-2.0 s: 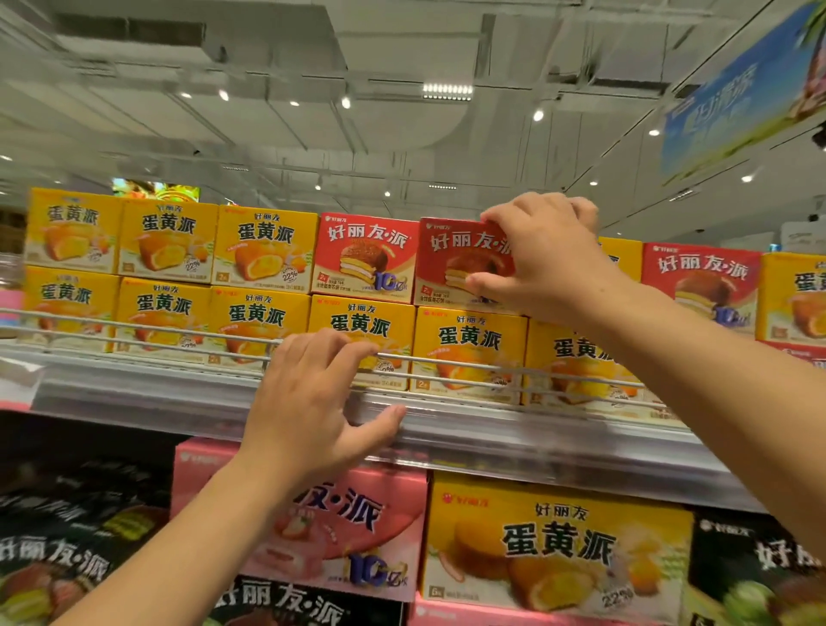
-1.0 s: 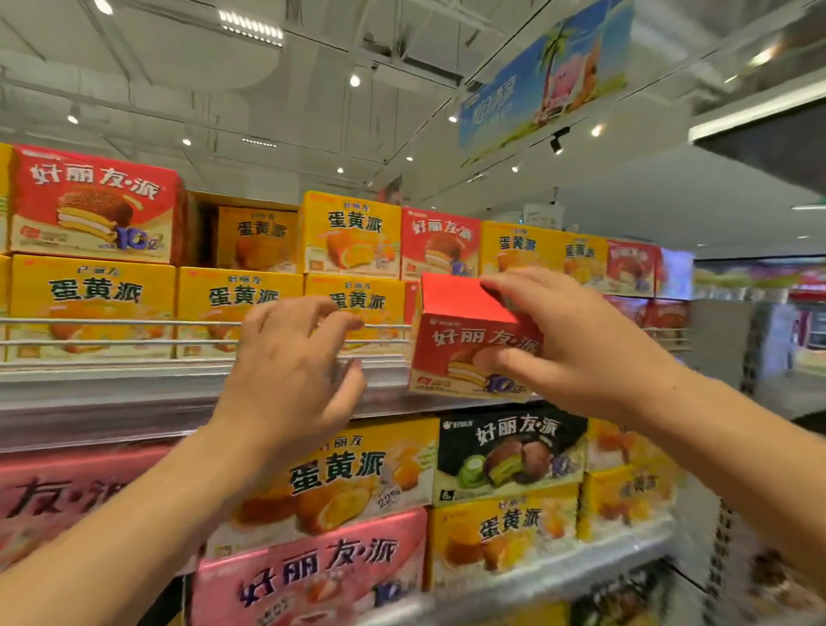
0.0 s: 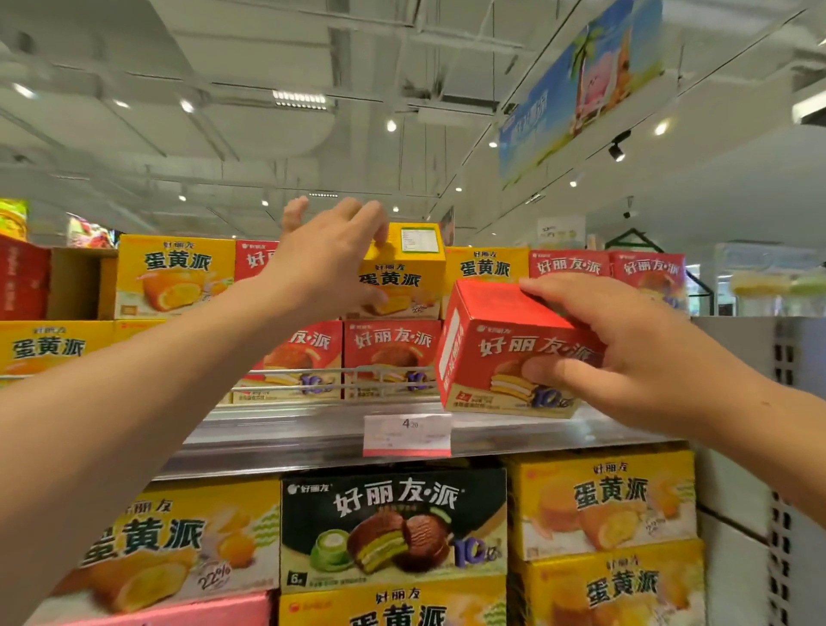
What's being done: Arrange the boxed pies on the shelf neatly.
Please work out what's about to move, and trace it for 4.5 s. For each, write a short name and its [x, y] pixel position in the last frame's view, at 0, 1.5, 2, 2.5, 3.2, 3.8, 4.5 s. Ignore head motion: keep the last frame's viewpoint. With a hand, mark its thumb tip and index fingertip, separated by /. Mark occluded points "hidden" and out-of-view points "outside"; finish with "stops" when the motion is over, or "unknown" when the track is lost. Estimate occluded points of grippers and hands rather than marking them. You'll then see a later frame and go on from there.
small red chocolate pie box: [516, 348] [387, 273] stops
small yellow egg-yolk pie box: [398, 271] [205, 355] [217, 359] [289, 352] [347, 357] outside hidden
small yellow egg-yolk pie box: [487, 267] [487, 267] [487, 267] [479, 282] [499, 267] [113, 264] outside
left hand: [393, 299]/[383, 240] [242, 388]/[269, 288] [253, 388]/[281, 291] [308, 376]/[332, 283] [339, 374]/[354, 285] outside outside
right hand: [524, 367]/[509, 279] [384, 262]/[383, 230] [380, 275]/[382, 251] [458, 292]/[461, 254] [495, 271]/[479, 214] [162, 288]/[140, 181] outside

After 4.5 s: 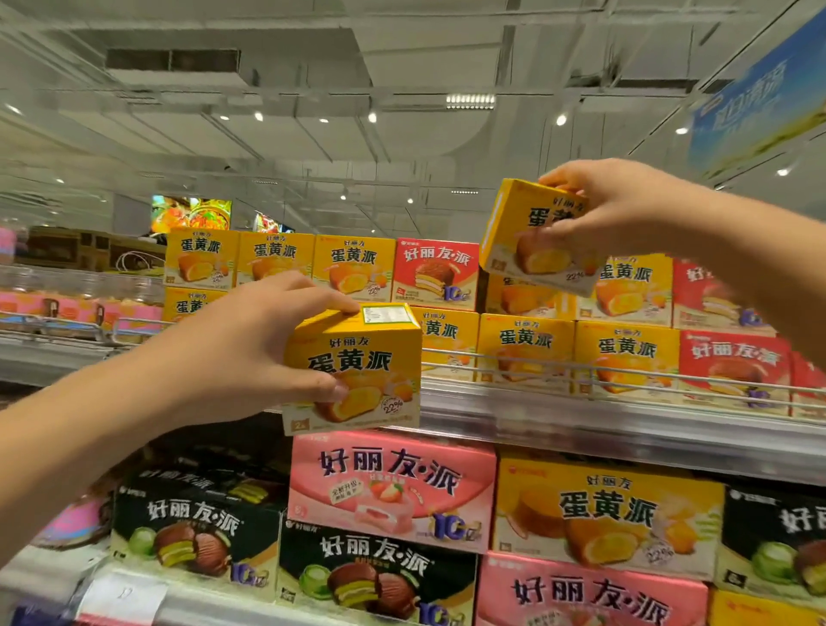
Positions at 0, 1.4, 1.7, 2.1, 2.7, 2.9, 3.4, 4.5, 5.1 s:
small red chocolate pie box: [435, 274] [435, 274] [440, 275] [431, 261] [494, 381] [513, 388] [512, 388] outside outside
small yellow egg-yolk pie box: [352, 368] [361, 337] [337, 328] [303, 255] [436, 240] [430, 257] [443, 275] hidden hidden
small yellow egg-yolk pie box: [545, 238] [529, 287] stops
left hand: [347, 395]/[370, 309] [334, 345]/[371, 286] [309, 335]/[342, 279] [269, 269]/[299, 210] [413, 246]/[437, 216] [413, 263]/[434, 235] [435, 277]/[446, 246] outside outside
right hand: [534, 237]/[530, 193] [456, 265]/[467, 217] [426, 291]/[439, 240] [424, 285]/[423, 210] [481, 408]/[480, 320] [502, 417]/[499, 327] [500, 410]/[497, 326] outside outside

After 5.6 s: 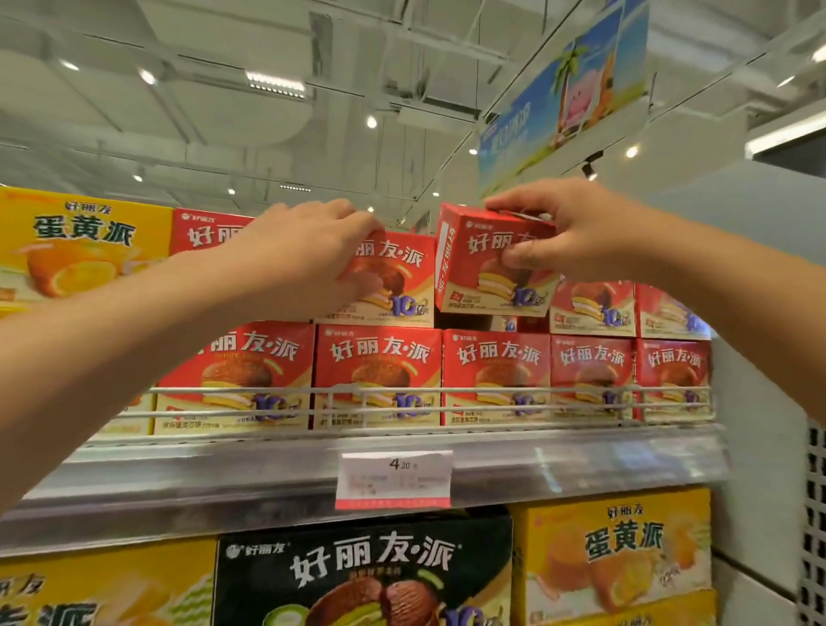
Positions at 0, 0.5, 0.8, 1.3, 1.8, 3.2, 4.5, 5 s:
small red chocolate pie box: [497, 261] [488, 287] [493, 283] stops
dark green matcha pie box: [365, 578] [365, 578] [365, 578] [365, 578] [365, 578] [386, 600] outside outside
left hand: [391, 279]/[387, 218] [394, 279]/[375, 229] [396, 270]/[378, 185] [289, 451]/[261, 377] [280, 478]/[255, 385] outside/[274, 592] unknown
right hand: [498, 257]/[477, 214] [475, 274]/[467, 268] [483, 263]/[466, 211] [417, 458]/[414, 386] [405, 457]/[410, 388] [418, 540]/[409, 465] outside/[233, 589] [165, 601]/[238, 506]

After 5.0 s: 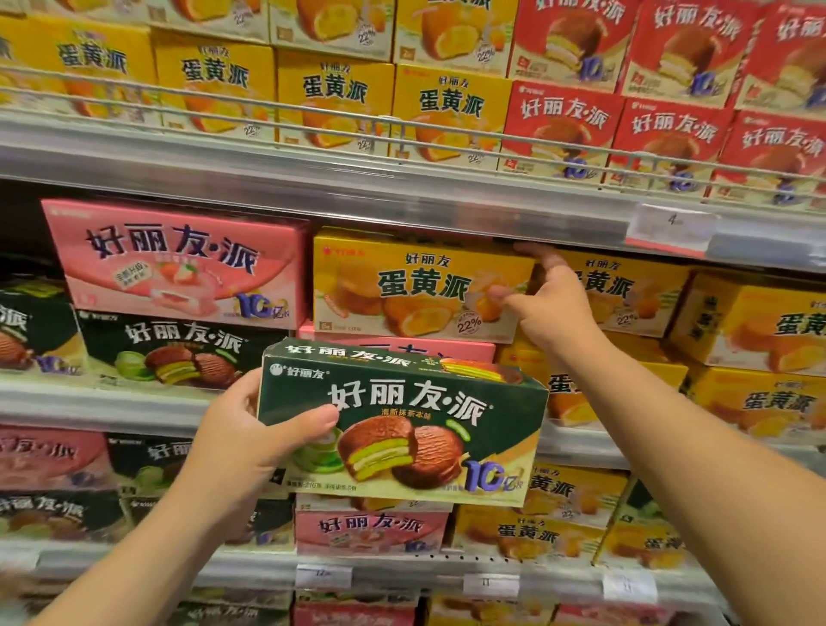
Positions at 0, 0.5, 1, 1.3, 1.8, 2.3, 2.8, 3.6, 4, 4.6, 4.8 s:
dark green matcha pie box: [403, 423] [524, 436] [552, 434] [556, 424] [544, 424] [288, 443] [68, 424] [156, 418] [237, 404] [267, 392] [270, 390]
large yellow egg-yolk pie box: [419, 287] [576, 302] [588, 301] [604, 308] [591, 301] stops
pink strawberry pie box: [178, 265] [178, 265] [178, 265] [178, 265] [178, 265] [178, 265] [191, 261] [350, 278] [431, 286] [422, 289] [419, 286]
left hand: [333, 424]/[316, 376] [478, 432]/[439, 383] [519, 431]/[472, 385] [519, 428]/[472, 382] [506, 425]/[459, 380] [200, 461]/[175, 401] outside [38, 439]/[88, 375] [142, 413]/[168, 355] [189, 405]/[188, 349] [190, 403]/[191, 348]
right hand: [486, 288]/[516, 247] [641, 307]/[663, 262] [598, 308]/[601, 248] [621, 312]/[623, 257] [618, 335]/[578, 315] [326, 429]/[313, 363] [112, 269]/[147, 217] [345, 279]/[391, 243] [452, 293]/[483, 256] [437, 289]/[478, 263] [432, 286]/[476, 255]

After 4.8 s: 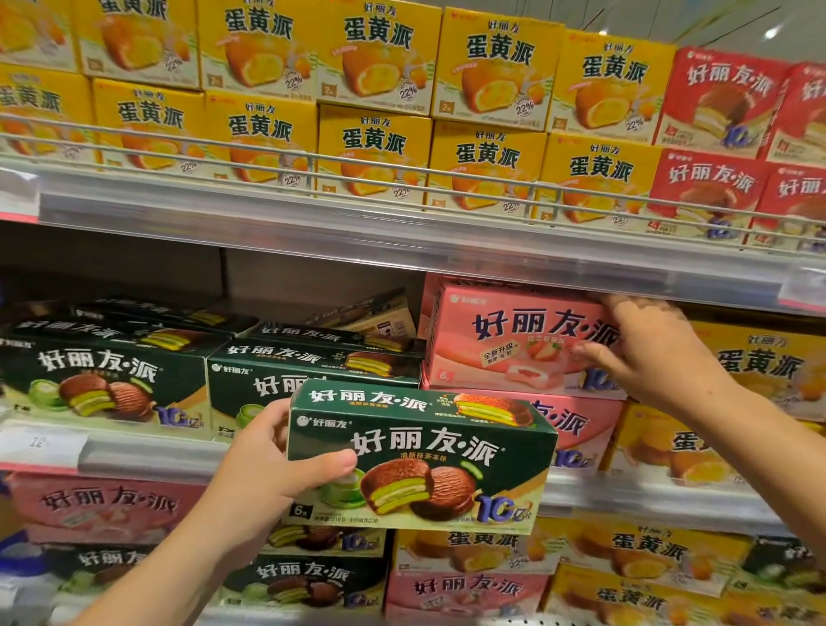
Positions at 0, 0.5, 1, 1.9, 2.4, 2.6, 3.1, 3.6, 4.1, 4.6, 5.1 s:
dark green matcha pie box: [419, 456] [369, 444] [265, 331] [337, 315] [344, 307] stops
pink strawberry pie box: [103, 510] [103, 510] [103, 510] [103, 510] [103, 510] [103, 510] [103, 510] [103, 510] [104, 510] [84, 518] outside
left hand: [352, 472]/[332, 408] [317, 471]/[299, 384] [153, 340]/[161, 286] [253, 339]/[249, 277] [208, 400]/[207, 345] [203, 528]/[232, 465] [210, 538]/[234, 470] [250, 558]/[249, 495] [135, 551]/[120, 514] [116, 552]/[139, 494] outside/[194, 601]
right hand: [570, 345]/[600, 311] [424, 466]/[412, 370] [295, 340]/[304, 277] [372, 315]/[376, 266] [372, 367]/[365, 325] [419, 493]/[408, 432] [439, 556]/[426, 464] [438, 550]/[427, 464] [413, 554]/[425, 470] [351, 565]/[385, 479] outside/[206, 600]

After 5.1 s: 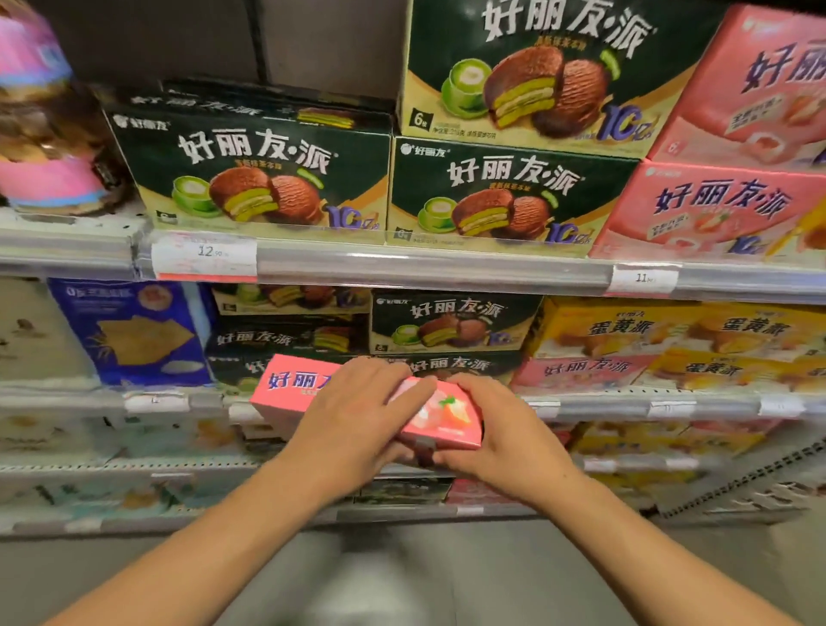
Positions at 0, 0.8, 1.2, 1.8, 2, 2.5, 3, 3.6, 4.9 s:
pink strawberry pie box: [368, 407] [750, 494] [790, 482] outside outside [695, 345] [640, 337] [618, 329] [651, 331]
large yellow egg-yolk pie box: [613, 329] [613, 329] [628, 331] [665, 362] [641, 393] [551, 461] [541, 442] [533, 432] [825, 487]
left hand: [405, 461]/[420, 382] [789, 529]/[758, 429] [615, 364]/[598, 307] [635, 408]/[630, 353] [609, 445]/[605, 377] [511, 525]/[502, 452] [504, 502]/[499, 432] [501, 497]/[492, 424] [809, 504]/[815, 434]
right hand: [431, 460]/[437, 379] [810, 543]/[801, 460] outside outside outside [699, 376]/[701, 319] [667, 371]/[659, 322] [647, 330]/[642, 326] outside

